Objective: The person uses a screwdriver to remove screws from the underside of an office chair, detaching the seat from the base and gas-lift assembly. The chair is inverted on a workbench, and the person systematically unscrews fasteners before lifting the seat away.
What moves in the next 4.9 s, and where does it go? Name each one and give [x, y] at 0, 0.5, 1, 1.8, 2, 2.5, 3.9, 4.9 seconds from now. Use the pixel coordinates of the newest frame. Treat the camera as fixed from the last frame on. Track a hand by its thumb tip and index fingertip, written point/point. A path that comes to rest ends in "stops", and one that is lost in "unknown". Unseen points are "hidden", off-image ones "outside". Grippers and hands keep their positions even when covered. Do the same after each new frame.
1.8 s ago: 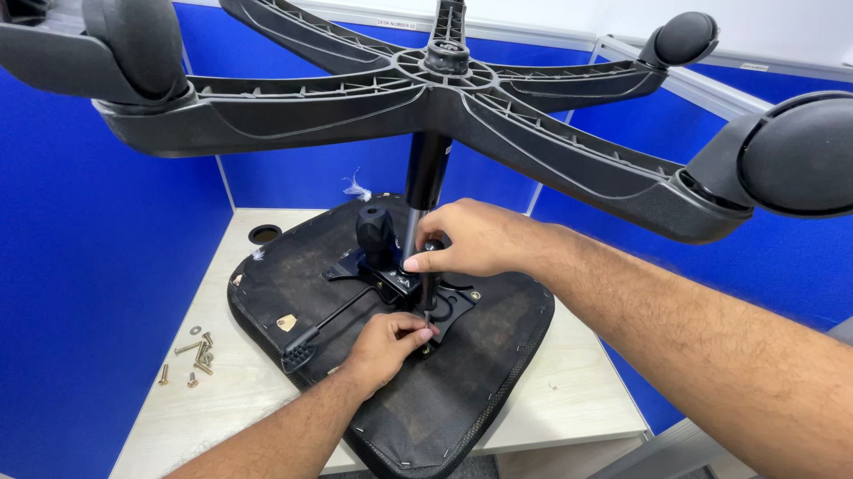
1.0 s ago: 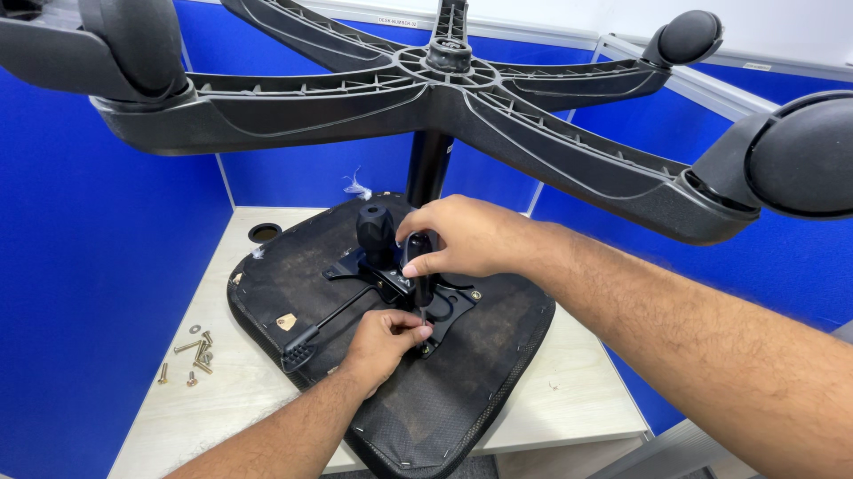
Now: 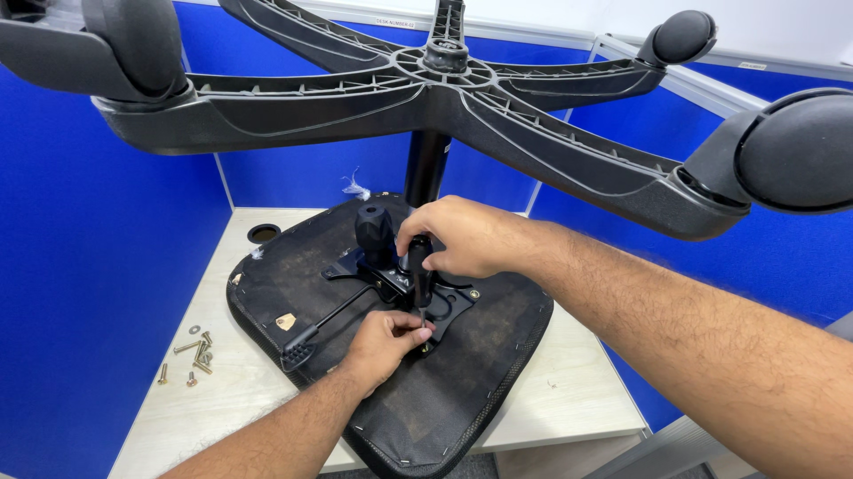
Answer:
black-handled screwdriver: [422, 281] [423, 284] [431, 283] [442, 279] [443, 279] [441, 280] [465, 274] [464, 278]
left hand: [430, 332]/[435, 328] [433, 337]/[431, 332] [426, 357]/[418, 340] [429, 356]/[416, 333] [428, 356]/[414, 333] [426, 356]/[414, 335] [424, 351]/[424, 332] [428, 346]/[411, 335]
right hand: [421, 274]/[397, 253] [409, 272]/[415, 253] [433, 272]/[424, 251] [445, 275]/[440, 254] [446, 274]/[442, 255] [453, 277]/[431, 257] [459, 256]/[476, 250] [457, 256]/[474, 252]

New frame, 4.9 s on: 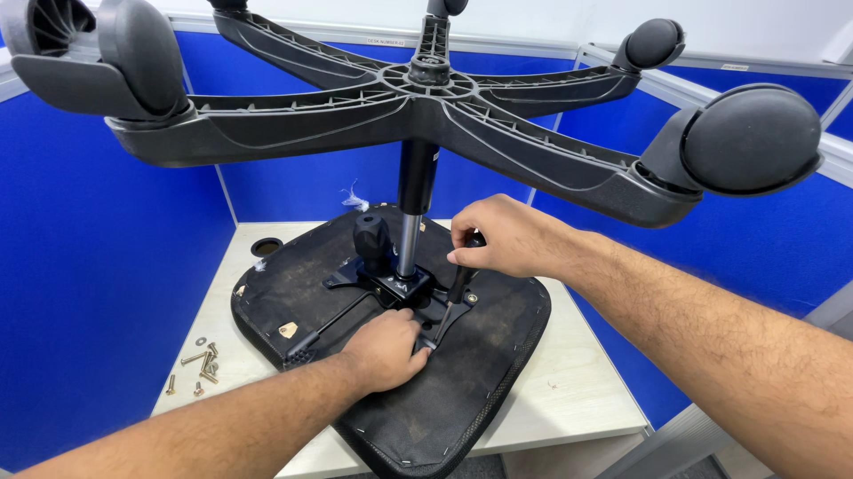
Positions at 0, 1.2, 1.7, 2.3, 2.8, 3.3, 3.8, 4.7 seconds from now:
left hand: [428, 352]/[412, 341] [431, 355]/[422, 346] [424, 370]/[423, 344] [428, 359]/[419, 343] [424, 339]/[412, 345] [424, 338]/[409, 346] [421, 311]/[419, 322] [379, 292]/[391, 301]

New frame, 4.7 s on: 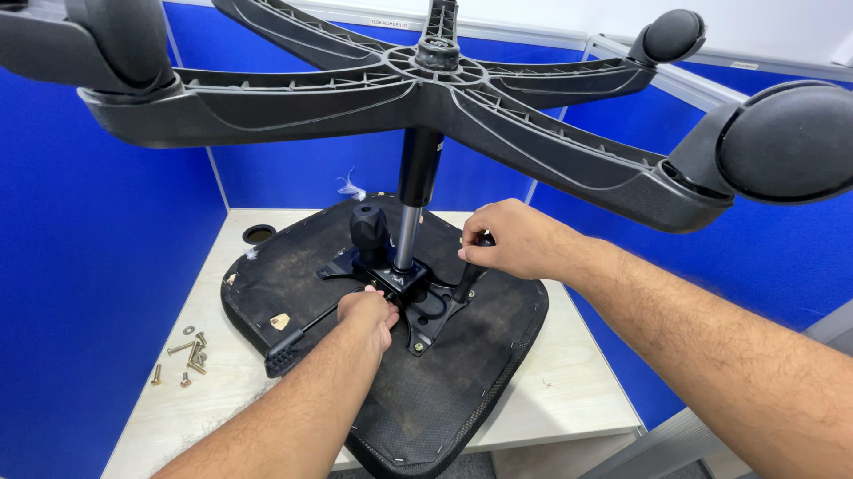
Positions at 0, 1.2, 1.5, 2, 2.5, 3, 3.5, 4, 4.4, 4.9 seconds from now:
black-handled screwdriver: [465, 282] [475, 285] [474, 285] [448, 282] [448, 283] [446, 284] [439, 289] [432, 307] [426, 297] [423, 297]
left hand: [370, 288]/[383, 297] [382, 297]/[391, 311] [383, 297]/[389, 307] [379, 298]/[386, 302] [377, 302]/[386, 311] [388, 305]/[387, 305] [421, 366]/[412, 338] [423, 354]/[416, 349] stops
right hand: [463, 256]/[472, 255] [473, 260]/[480, 258] [470, 260]/[479, 257] [442, 263]/[452, 257] [444, 262]/[452, 257] [435, 269]/[447, 263] [428, 273]/[442, 264] [423, 291]/[446, 279] [428, 306]/[410, 290] [427, 300]/[408, 285]

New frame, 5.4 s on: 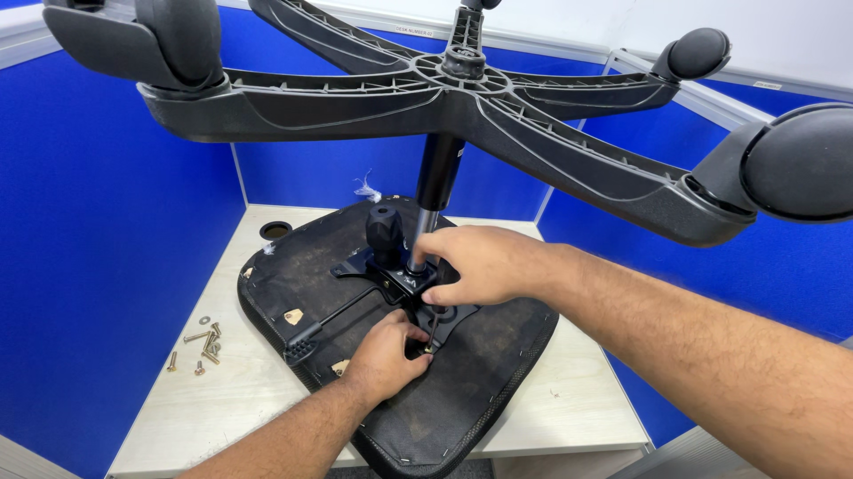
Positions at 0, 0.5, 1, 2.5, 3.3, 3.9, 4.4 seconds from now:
left hand: [430, 358]/[426, 339] [430, 360]/[424, 342] [412, 340]/[419, 331] [409, 349]/[418, 337] [421, 355]/[425, 337] [434, 362]/[426, 338] [434, 361]/[426, 337]
right hand: [430, 297]/[422, 267] [427, 300]/[430, 267] [433, 288]/[438, 264] [462, 305]/[444, 292] [442, 277]/[458, 274] [461, 289]/[454, 272] [461, 296]/[438, 277]

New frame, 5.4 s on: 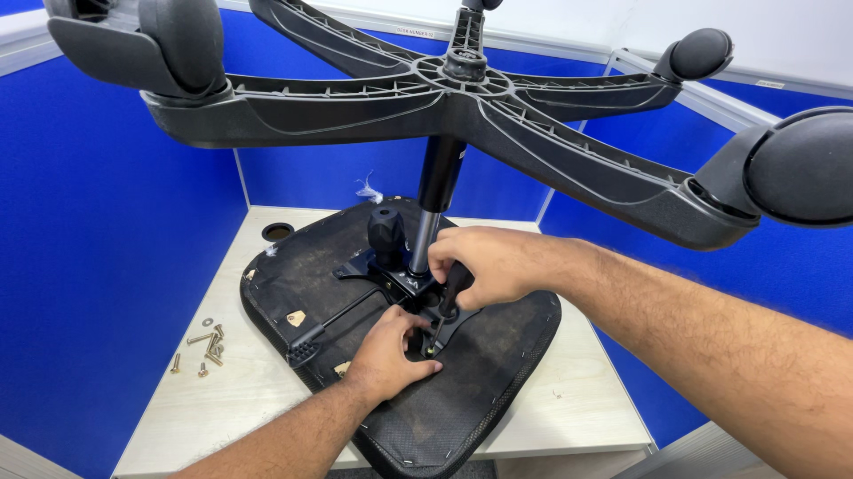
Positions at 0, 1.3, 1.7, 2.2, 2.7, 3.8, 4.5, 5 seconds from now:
black-handled screwdriver: [449, 297] [452, 302] [454, 302] [451, 301] [447, 300] [470, 294] [489, 303] [489, 305]
short brass screw: [432, 350] [432, 350] [432, 350] [432, 350] [432, 350] [434, 350] [424, 342] [417, 336]
left hand: [435, 370]/[427, 326] [398, 342]/[403, 331] [399, 341]/[402, 329] [398, 343]/[403, 331] [398, 342]/[403, 330] [438, 359]/[433, 349] [446, 341]/[432, 341] [410, 334]/[415, 328]
right hand: [451, 309]/[437, 284] [447, 282]/[465, 276] [454, 270]/[458, 269] [445, 276]/[467, 275] [444, 282]/[434, 268] [491, 292]/[466, 279] [506, 297]/[482, 284] [506, 298]/[489, 286]

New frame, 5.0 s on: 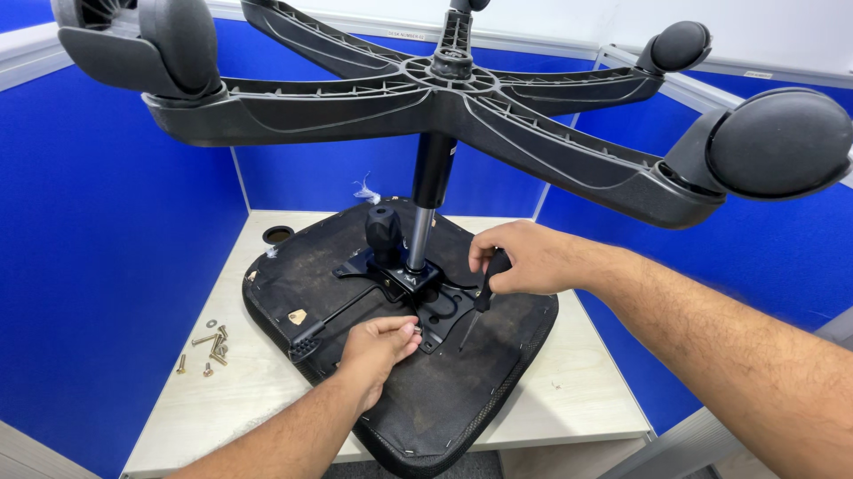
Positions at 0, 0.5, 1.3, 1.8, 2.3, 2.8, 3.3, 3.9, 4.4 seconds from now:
black-handled screwdriver: [485, 293] [484, 296] [468, 333] [455, 346] [453, 349] [456, 350] [456, 348] [524, 291] [527, 280]
short brass screw: [417, 329] [399, 344] [381, 360] [364, 328] [250, 326] [252, 350] [254, 370] stops
left hand: [410, 327]/[414, 321] [356, 322]/[408, 322] [330, 334]/[390, 324] [355, 326]/[370, 300] [231, 309]/[264, 323] [260, 366]/[245, 370] [264, 377]/[235, 371] [389, 391]/[342, 379] [384, 396]/[321, 385]
right hand: [501, 285]/[485, 275] [497, 292]/[488, 275] [493, 343]/[480, 341] [475, 356]/[463, 350] [476, 357]/[462, 353] [481, 358]/[463, 354] [482, 355]/[462, 350] [521, 315]/[530, 323] [526, 300]/[539, 291]

